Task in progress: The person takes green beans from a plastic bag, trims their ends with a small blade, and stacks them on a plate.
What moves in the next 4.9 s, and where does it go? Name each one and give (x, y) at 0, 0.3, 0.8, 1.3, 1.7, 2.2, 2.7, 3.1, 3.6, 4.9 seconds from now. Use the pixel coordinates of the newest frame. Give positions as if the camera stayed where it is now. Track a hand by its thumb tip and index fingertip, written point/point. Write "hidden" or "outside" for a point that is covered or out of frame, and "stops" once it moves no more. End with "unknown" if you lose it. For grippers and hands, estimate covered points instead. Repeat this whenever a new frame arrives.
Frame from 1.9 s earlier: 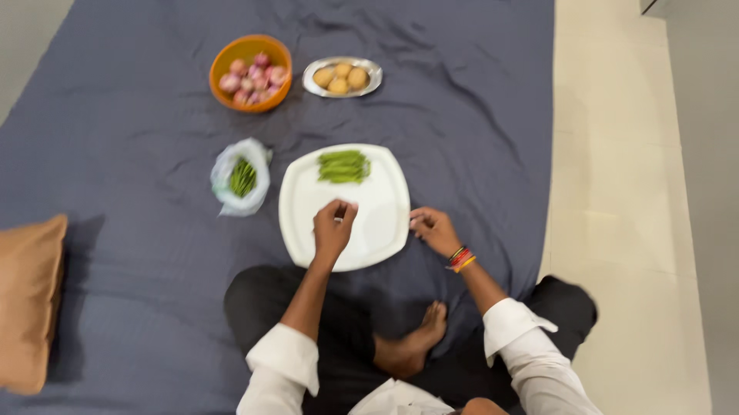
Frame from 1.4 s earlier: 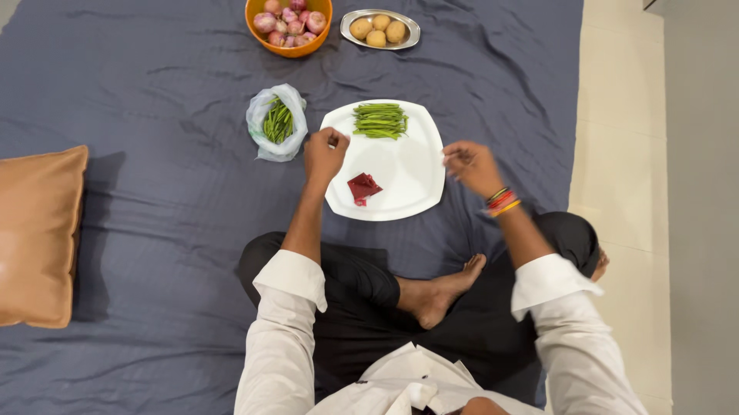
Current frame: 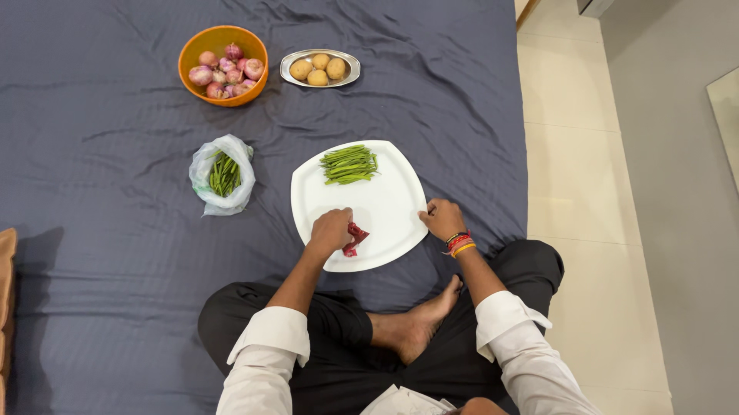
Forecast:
small dark red cloth: (356, 237) (364, 233) (414, 217) (414, 215) (423, 215) (419, 209) (398, 211) (368, 225) (359, 226) (333, 224)
plastic bag of green beans: (223, 174) (223, 174) (223, 174) (223, 174) (223, 174) (223, 174) (223, 174) (223, 174) (216, 173) (239, 198)
left hand: (350, 239)/(348, 222) (354, 239)/(351, 235) (386, 235)/(382, 202) (381, 222)/(378, 219) (383, 231)/(382, 217) (363, 214)/(360, 212) (350, 208)/(340, 220) (330, 208)/(327, 204) (244, 181)/(229, 180) (245, 199)/(251, 191)
right hand: (420, 214)/(429, 214) (420, 205)/(427, 197) (383, 227)/(379, 225) (390, 219)/(387, 218) (388, 225)/(389, 224) (399, 212)/(395, 208) (393, 221)/(391, 212) (389, 221)/(388, 214) (391, 216)/(388, 213) (386, 221)/(383, 218)

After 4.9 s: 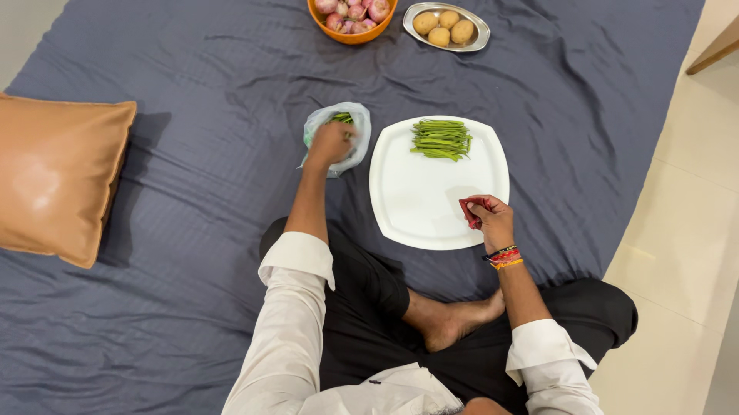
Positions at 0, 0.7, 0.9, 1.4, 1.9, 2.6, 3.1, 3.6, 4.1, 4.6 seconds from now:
small dark red cloth: (471, 211) (471, 213) (469, 212) (468, 211) (447, 212) (436, 216) (465, 200) (436, 219) (436, 219) (447, 215)
single green bean: hidden hidden hidden hidden (436, 200) (427, 202) (434, 192) (428, 205) (425, 204) (414, 187)
left hand: (339, 138)/(346, 132) (333, 132)/(338, 127) (334, 138)/(336, 136) (329, 146)/(326, 139) (412, 199)/(415, 199) (420, 201)/(418, 204) (413, 190)/(415, 193) (422, 208)/(420, 211) (416, 204)/(412, 206) (406, 184)/(401, 187)
right hand: (471, 204)/(469, 200) (470, 205)/(468, 202) (468, 206)/(466, 202) (468, 204)/(466, 200) (456, 201)/(446, 199) (431, 205)/(428, 201) (474, 187)/(463, 188) (440, 206)/(431, 203) (438, 209)/(434, 207) (450, 208)/(448, 205)

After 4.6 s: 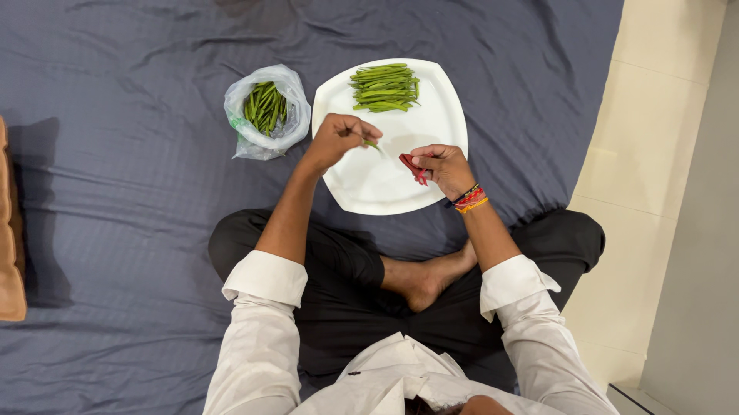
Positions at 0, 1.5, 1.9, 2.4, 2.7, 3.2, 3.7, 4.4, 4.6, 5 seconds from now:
small dark red cloth: (413, 167) (435, 142) (433, 146) (410, 154) (435, 142) (410, 154) (406, 171) (408, 168) stops
single green bean: (372, 144) (397, 137) (406, 148) (402, 156) (401, 141) (412, 163) (393, 158) stops
left hand: (362, 142)/(357, 147) (386, 145)/(388, 149) (395, 155)/(399, 158) (394, 159)/(396, 161) (391, 148)/(395, 150) (399, 158)/(391, 151) (393, 161)/(388, 156) (395, 161)/(393, 164) (394, 162)/(392, 162) (389, 154)/(387, 155)
right hand: (416, 158)/(413, 155) (445, 142)/(443, 127) (438, 145)/(435, 129) (418, 156)/(412, 141) (445, 143)/(443, 127) (425, 143)/(409, 148) (407, 161)/(400, 160) (404, 162)/(401, 158) stops

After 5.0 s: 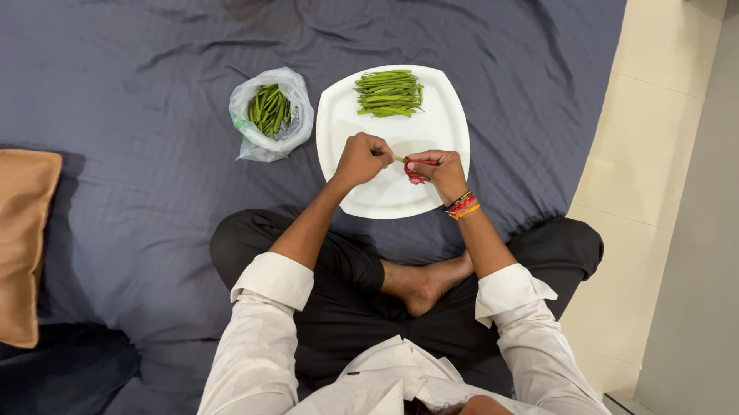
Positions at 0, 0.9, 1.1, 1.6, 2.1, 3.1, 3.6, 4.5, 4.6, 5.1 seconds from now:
small dark red cloth: (416, 169) (421, 165) (427, 157) (423, 156) (409, 160) (414, 156) (413, 157) (430, 156) (429, 155) (427, 150)
single green bean: (401, 159) (401, 151) (398, 137) (392, 149) (393, 145) (400, 151) (401, 147) hidden hidden hidden
left hand: (393, 158)/(391, 159) (388, 152)/(387, 150) (387, 140)/(386, 140) (390, 144)/(388, 146) (394, 147)/(390, 148) (400, 154)/(402, 146) (398, 151)/(398, 147) (380, 87)/(383, 80) (383, 87)/(387, 78) (380, 123)/(383, 97)
right hand: (412, 164)/(408, 159) (417, 159)/(415, 154) (429, 148)/(424, 145) (422, 153)/(420, 145) (412, 162)/(406, 149) (420, 154)/(410, 138) (417, 151)/(411, 138) (436, 148)/(431, 137) stops

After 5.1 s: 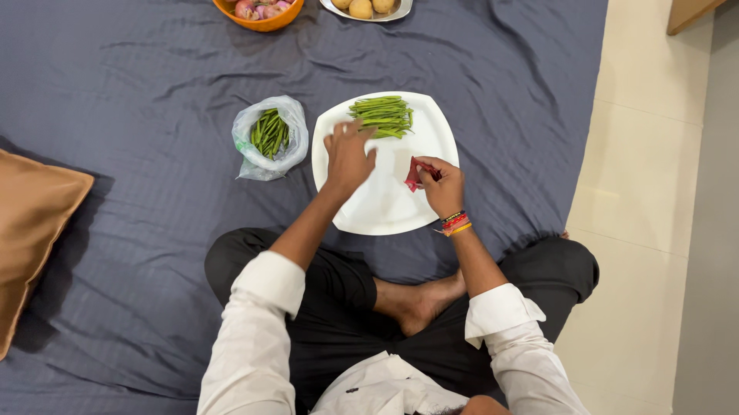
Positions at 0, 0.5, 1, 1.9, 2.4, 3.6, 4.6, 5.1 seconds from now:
small dark red cloth: (416, 174) (399, 172) (391, 163) (394, 183) (389, 176) (394, 178) (401, 178) (402, 178)
left hand: (371, 150)/(373, 127) (389, 174)/(388, 173) (387, 162)/(399, 156) (384, 165)/(396, 174) (388, 168)/(393, 170) (391, 172)/(388, 174) (243, 132)/(240, 132) (262, 144)/(246, 137)
right hand: (422, 169)/(417, 160) (401, 171)/(398, 160) (397, 175)/(396, 155) (398, 174)/(397, 169) (403, 164)/(406, 162) (401, 171)/(395, 163) (409, 168)/(403, 163) (410, 168)/(404, 162)

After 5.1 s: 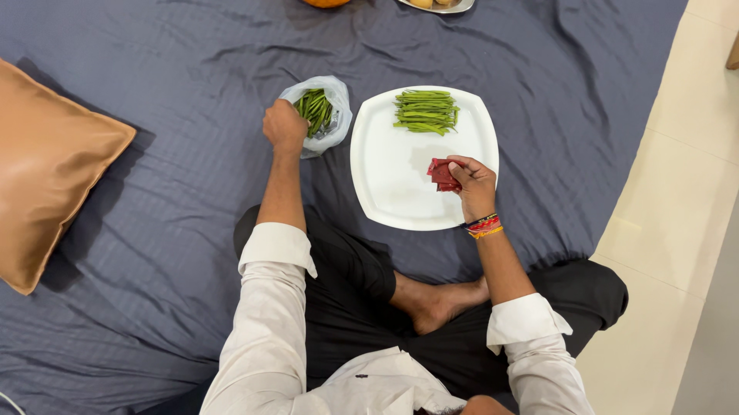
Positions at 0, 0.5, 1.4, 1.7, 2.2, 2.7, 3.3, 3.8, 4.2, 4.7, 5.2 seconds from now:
small dark red cloth: (443, 174) (441, 176) (460, 159) (434, 169) (444, 163) (460, 163) (475, 159) (471, 161) (439, 161) (438, 178) (432, 186)
single green bean: hidden hidden (433, 153) (440, 161) (437, 163) (439, 162) (432, 156) (432, 165) (423, 161) (436, 181) (426, 177)
left hand: (306, 121)/(291, 112) (303, 116)/(290, 112) (425, 161)/(425, 162) (428, 167)/(433, 169) (427, 168)/(428, 167) (430, 169)/(431, 168) (424, 165)/(426, 157) (423, 169)/(426, 164) (424, 163)/(424, 158) (426, 171)/(430, 163) (427, 171)/(427, 170)
right hand: (453, 165)/(447, 158) (450, 166)/(444, 160) (469, 159)/(467, 152) (435, 177)/(434, 164) (451, 169)/(446, 158) (464, 167)/(463, 156) (484, 157)/(480, 148) (475, 159)/(472, 149) (448, 172)/(442, 160) (447, 171)/(436, 170) (431, 176)/(427, 172)

